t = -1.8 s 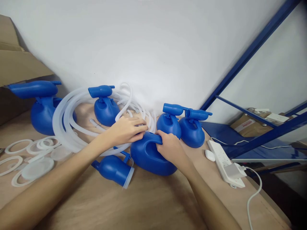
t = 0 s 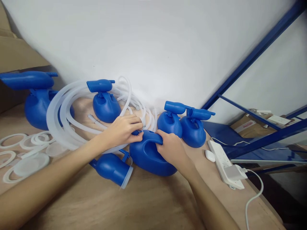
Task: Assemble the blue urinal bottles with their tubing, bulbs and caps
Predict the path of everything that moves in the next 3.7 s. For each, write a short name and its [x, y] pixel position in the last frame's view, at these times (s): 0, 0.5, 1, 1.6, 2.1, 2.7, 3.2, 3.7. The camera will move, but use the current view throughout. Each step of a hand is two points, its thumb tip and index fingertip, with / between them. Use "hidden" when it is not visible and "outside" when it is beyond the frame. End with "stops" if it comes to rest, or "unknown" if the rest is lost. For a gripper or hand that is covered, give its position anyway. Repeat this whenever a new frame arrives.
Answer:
blue urinal bottle: [151, 155] [151, 155] [151, 154] [151, 155] [151, 156] [151, 156] [154, 154] [224, 143]
left hand: [142, 130]/[138, 133] [142, 133]/[141, 132] [141, 134]/[143, 135] [140, 130]/[144, 130] [140, 127]/[142, 128] [141, 126]/[144, 128] [132, 136]/[143, 119] [113, 91]/[118, 88]
right hand: [159, 140]/[155, 139] [157, 139]/[150, 126] [154, 140]/[142, 134] [153, 142]/[140, 136] [152, 143]/[140, 136] [152, 142]/[141, 134] [156, 142]/[144, 132] [230, 140]/[260, 131]

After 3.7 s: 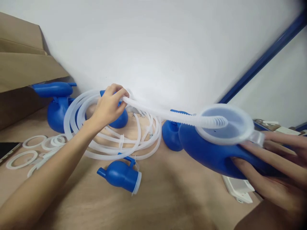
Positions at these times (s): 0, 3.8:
blue urinal bottle: [225, 152] [185, 153]
white corrugated hose with cap: [144, 108] [106, 96]
left hand: [126, 101]/[129, 98] [160, 145]/[153, 142]
right hand: [232, 150]/[254, 143] [184, 136]/[180, 123]

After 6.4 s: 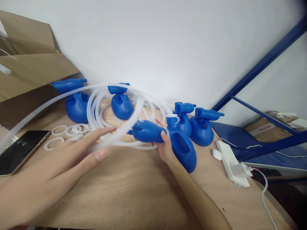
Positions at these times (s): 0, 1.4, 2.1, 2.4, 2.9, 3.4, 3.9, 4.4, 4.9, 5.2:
blue bulb with white cap: [149, 132] [175, 106] [180, 111] [185, 115] [180, 116] [179, 116] [191, 126] [192, 125] [181, 122] [177, 121]
white corrugated hose with cap: [60, 98] [22, 123] [33, 135] [36, 140] [29, 139] [22, 139] [0, 163] [24, 165] [23, 162] [20, 160]
left hand: [99, 145]/[109, 118] [121, 112]/[129, 106] [131, 114]/[135, 112] [133, 119]/[128, 126] [135, 119]/[126, 125] [141, 118]/[137, 120] [147, 141]/[138, 148] [155, 142]/[146, 149] [149, 139]/[146, 141] [150, 134]/[144, 136]
right hand: [161, 128]/[157, 119] [187, 104]/[189, 96] [174, 119]/[192, 108] [171, 128]/[192, 116] [172, 124]/[184, 107] [181, 115]/[183, 106] [177, 141]/[197, 123] [182, 135]/[197, 117] [173, 120]/[186, 111] [171, 113]/[180, 110]

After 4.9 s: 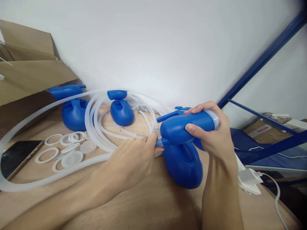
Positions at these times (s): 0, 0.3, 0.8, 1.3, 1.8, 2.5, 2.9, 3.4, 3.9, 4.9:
blue bulb with white cap: [186, 127] [181, 126] [177, 126] [181, 128] [185, 110] [169, 114] [172, 112] stops
white corrugated hose with cap: [6, 183] [2, 180] [7, 174] outside outside [12, 159] [11, 164] [15, 163] [8, 166] outside
left hand: [154, 146]/[151, 148] [155, 140]/[148, 142] [157, 140]/[150, 140] [167, 144]/[154, 156] [155, 133]/[153, 136] [149, 117]/[147, 113] [150, 117]/[149, 116] [145, 119]/[144, 120] [147, 117]/[144, 128] [155, 119]/[144, 133]
right hand: [181, 124]/[193, 114] [177, 117]/[185, 114] [173, 119]/[182, 115] [179, 126]/[186, 114] [193, 102]/[198, 105] [179, 103]/[177, 106] [184, 102]/[183, 106] [183, 102]/[182, 106] [181, 103]/[182, 105] [177, 107]/[185, 104]

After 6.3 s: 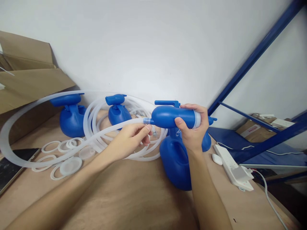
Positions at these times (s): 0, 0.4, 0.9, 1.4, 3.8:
blue urinal bottle: [176, 161] [176, 161] [176, 161] [183, 164] [210, 138]
blue bulb with white cap: [173, 118] [177, 119] [173, 110] [191, 125] [216, 121]
white corrugated hose with cap: [6, 148] [5, 152] [10, 176] [48, 131] [157, 103]
left hand: [153, 125]/[150, 138] [152, 130]/[152, 118] [157, 123]/[152, 126] [188, 132]/[181, 142] [152, 122]/[151, 117]
right hand: [175, 115]/[186, 108] [177, 114]/[189, 106] [194, 154]/[193, 137] [180, 152]/[193, 155] [213, 129]/[217, 127]

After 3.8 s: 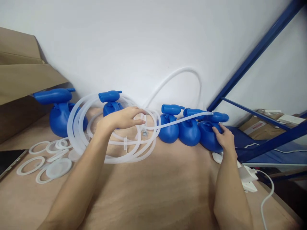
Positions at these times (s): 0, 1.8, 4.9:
blue urinal bottle: [211, 136] [202, 133] [202, 133]
blue bulb with white cap: [217, 118] [211, 118] [211, 118]
white corrugated hose with cap: [151, 99] [140, 101] [147, 94]
second blue urinal bottle: [62, 120] [59, 121] [142, 173]
blue open-ended bulb: [54, 96] [47, 95] [149, 134]
left hand: [146, 120]/[146, 114] [73, 105]/[60, 106] [62, 132]/[56, 128]
right hand: [214, 127]/[218, 124] [119, 153]/[117, 143] [149, 144]/[151, 128]

